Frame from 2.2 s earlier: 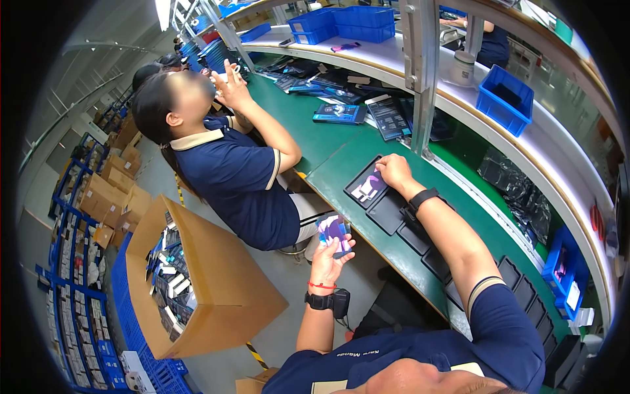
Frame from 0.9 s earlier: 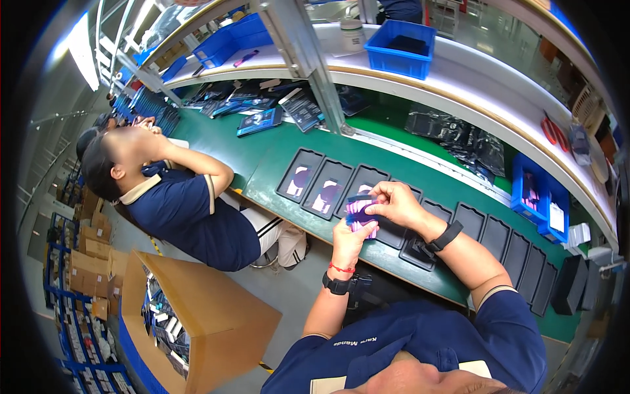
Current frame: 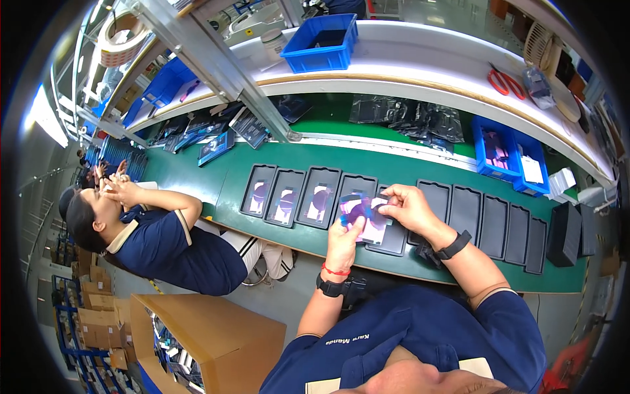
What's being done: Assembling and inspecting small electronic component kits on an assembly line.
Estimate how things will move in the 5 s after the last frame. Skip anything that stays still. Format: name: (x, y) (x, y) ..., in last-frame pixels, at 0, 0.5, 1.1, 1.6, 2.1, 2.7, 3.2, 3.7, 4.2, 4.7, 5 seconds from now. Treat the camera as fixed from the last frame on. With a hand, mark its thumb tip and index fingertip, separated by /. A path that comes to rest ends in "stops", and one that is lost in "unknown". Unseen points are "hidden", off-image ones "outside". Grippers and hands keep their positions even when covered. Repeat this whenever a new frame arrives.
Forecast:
stack of purple adhesive films: (355, 210) (386, 209) (425, 210) (458, 217) (481, 219) (490, 220) (488, 144) (496, 149) (501, 148) hidden hidden
purple adhesive film: (376, 219) (383, 222) (391, 226) stops
stack of white cards: hidden (532, 170) (532, 170) (532, 170) (532, 170) (532, 170) (532, 170) (523, 168) (536, 168) (427, 195) (323, 219)
left hand: (363, 219)/(363, 210) (390, 216)/(391, 207) (425, 217)/(428, 212) (458, 225)/(462, 218) (483, 231)/(486, 225) (487, 228)/(487, 226) (486, 151)/(478, 129) (494, 154)/(487, 129) (490, 172)/(488, 158) (428, 202)/(434, 187) (332, 220)/(332, 208)
right hand: (380, 211)/(381, 200) (410, 210)/(413, 200) (453, 214)/(459, 210) (487, 219)/(489, 218) (502, 225)/(502, 226) (531, 230)/(531, 230) (539, 224)/(551, 221) (517, 174)/(530, 168) (531, 169)/(536, 160) (446, 183)/(446, 188) (366, 182)/(363, 169)

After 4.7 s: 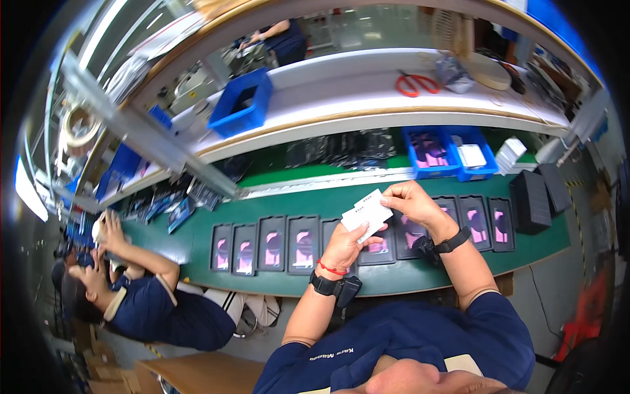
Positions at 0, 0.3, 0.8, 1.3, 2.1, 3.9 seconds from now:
stack of white cards: (364, 219) (280, 262) (250, 291) (249, 288) (262, 278) (287, 262)
white card: hidden (299, 224) (225, 255) stops
white card: hidden hidden hidden (253, 246) (247, 258) (247, 258)
left hand: (367, 224)/(372, 208) (288, 262)/(287, 251) (259, 287)/(254, 280) (251, 286)/(246, 277) (267, 276)/(261, 265) (285, 266)/(279, 255)
right hand: (381, 201)/(383, 205) (308, 220)/(303, 209) (240, 262)/(240, 255) (258, 242)/(258, 236) (267, 267)/(271, 262) (297, 257)/(292, 251)

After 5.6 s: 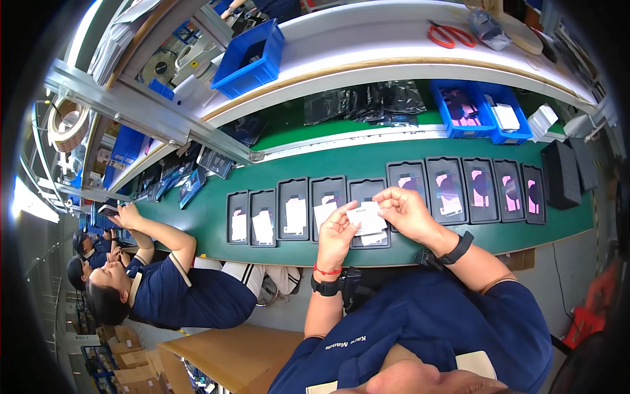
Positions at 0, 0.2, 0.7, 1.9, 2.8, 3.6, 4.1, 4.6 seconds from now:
stack of white cards: (365, 219) (379, 215) (394, 208) hidden hidden hidden hidden hidden
white card: hidden hidden hidden (511, 116) (499, 189) stops
left hand: (359, 222)/(356, 204) (368, 220)/(367, 206) (385, 212)/(386, 197) (429, 232)/(431, 219) (410, 227)/(411, 219) (375, 225)/(359, 208) (377, 221)/(363, 204) (355, 226)/(342, 210)
right hand: (378, 214)/(373, 201) (392, 210)/(390, 198) (408, 205)/(405, 194) (507, 125)/(517, 125) (515, 165)/(525, 169) (501, 124)/(513, 111) (505, 103)/(510, 98) (535, 134)/(536, 129)

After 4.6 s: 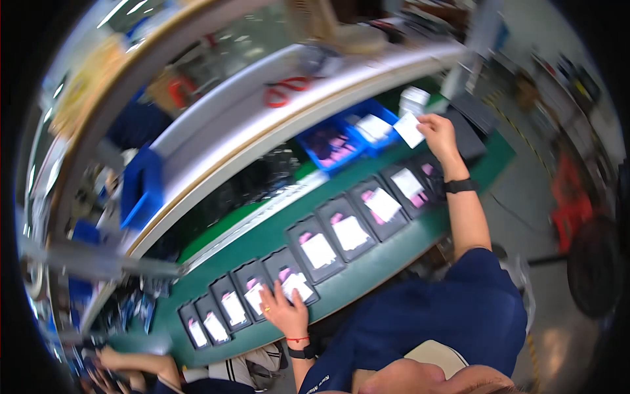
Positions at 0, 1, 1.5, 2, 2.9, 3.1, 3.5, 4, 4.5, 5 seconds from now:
white card: (409, 129) (429, 166) (438, 185) stops
shiny anti-static bag: hidden hidden hidden hidden (205, 239) (187, 299) (198, 317) (205, 324) (204, 327) (202, 330)
shiny anti-static bag: hidden hidden hidden hidden hidden hidden hidden (195, 326) (179, 336) (179, 336)
left hand: (293, 293)/(276, 285) (260, 277)/(239, 262) (240, 260)/(228, 249) (235, 229)/(227, 222) (203, 267)/(204, 245) (191, 328)/(189, 310) (201, 341)/(198, 324) (221, 347)/(209, 330) (212, 316)/(202, 303) (216, 234)/(212, 214)
right hand: (419, 127)/(419, 121) (437, 178)/(445, 172) unknown

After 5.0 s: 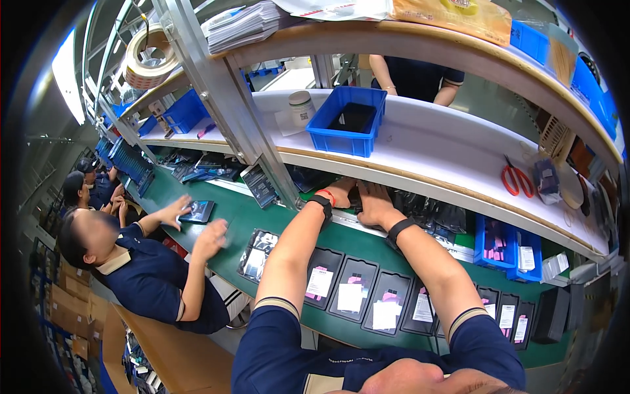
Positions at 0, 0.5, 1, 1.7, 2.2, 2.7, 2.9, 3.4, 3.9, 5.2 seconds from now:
white card: (521, 328) (521, 328) (521, 328) (521, 328) (521, 328) (521, 328) (521, 328) (521, 328) (521, 328) (479, 308)
black plastic tray: (321, 278) (321, 278) (323, 278) (320, 276) (303, 270) (303, 270) (303, 270) (267, 268) (269, 266) (254, 260)
black plastic tray: (353, 289) (353, 289) (353, 289) (359, 283) (340, 275) (339, 278) (339, 278) (299, 268) (301, 267) (285, 262)
black plastic tray: (388, 303) (388, 303) (388, 303) (388, 303) (388, 303) (389, 298) (381, 299) (335, 277) (334, 273) (317, 271)
black plastic tray: (423, 306) (423, 306) (423, 306) (423, 306) (423, 306) (423, 306) (423, 306) (423, 306) (424, 311) (360, 277)
black plastic tray: (457, 306) (457, 306) (457, 306) (457, 306) (457, 306) (457, 306) (457, 306) (457, 306) (457, 306) (388, 281)
black plastic tray: (483, 314) (483, 314) (483, 314) (483, 314) (483, 314) (483, 314) (483, 314) (483, 314) (483, 314) (424, 288)
black plastic tray: hidden hidden hidden hidden hidden (506, 318) (506, 318) (506, 318) (506, 318) (456, 296)
black plastic tray: (522, 325) (522, 325) (522, 325) (522, 325) (522, 325) (522, 325) (522, 325) (522, 325) (522, 325) (482, 303)
shiny anti-static bag: hidden (332, 190) (325, 271) (320, 274) (303, 268) (303, 269) (303, 269) (268, 266) (269, 265) (254, 259)
shiny anti-static bag: hidden hidden (346, 181) (361, 277) (342, 270) (339, 274) (339, 274) (300, 265) (301, 264) (286, 260)
shiny anti-static bag: hidden hidden hidden hidden (359, 192) (391, 291) (382, 295) (335, 271) (333, 267) (317, 269)
shiny anti-static bag: hidden hidden hidden hidden hidden hidden hidden (368, 188) (433, 277) (360, 272)
left hand: (346, 200)/(357, 181) (314, 211)/(327, 194) (337, 313)/(330, 285) (366, 318)/(363, 291) (349, 310)/(345, 284) (389, 342)/(388, 305) (391, 331)/(390, 301) (348, 311)/(343, 283) (363, 319)/(358, 287) (364, 308)/(359, 288)
right hand: (362, 214)/(362, 180) (348, 205)/(353, 172) (353, 191)/(355, 184) (357, 217)/(357, 208) (358, 208)/(355, 201) (386, 325)/(386, 316) (382, 258)/(384, 254) (357, 205)/(355, 199) (424, 300)/(421, 282) (474, 312)/(488, 307)

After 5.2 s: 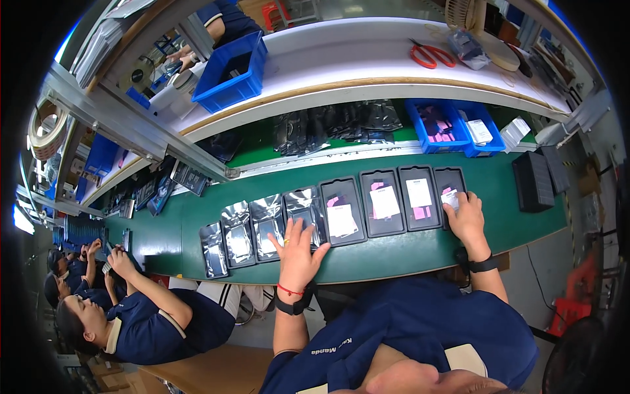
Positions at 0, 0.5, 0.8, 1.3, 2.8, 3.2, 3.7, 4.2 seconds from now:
black plastic tray: (419, 197) (416, 209) (416, 209) (416, 209) (416, 209) (416, 209) (416, 209) hidden
shiny anti-static bag: hidden hidden (281, 130) (277, 140) (336, 219) (340, 230) stops
left hand: (329, 248)/(314, 230) (365, 252)/(347, 218) (354, 248)/(335, 229) (353, 247)/(330, 227) (348, 247)/(338, 232) (311, 305)/(300, 297) (319, 300)/(314, 295) (311, 287)/(335, 253)
right hand: (447, 207)/(460, 196) (359, 177)/(354, 151) (287, 154)/(275, 137) (298, 167)/(293, 159) (381, 232)/(375, 214) outside outside (377, 255)/(374, 253)

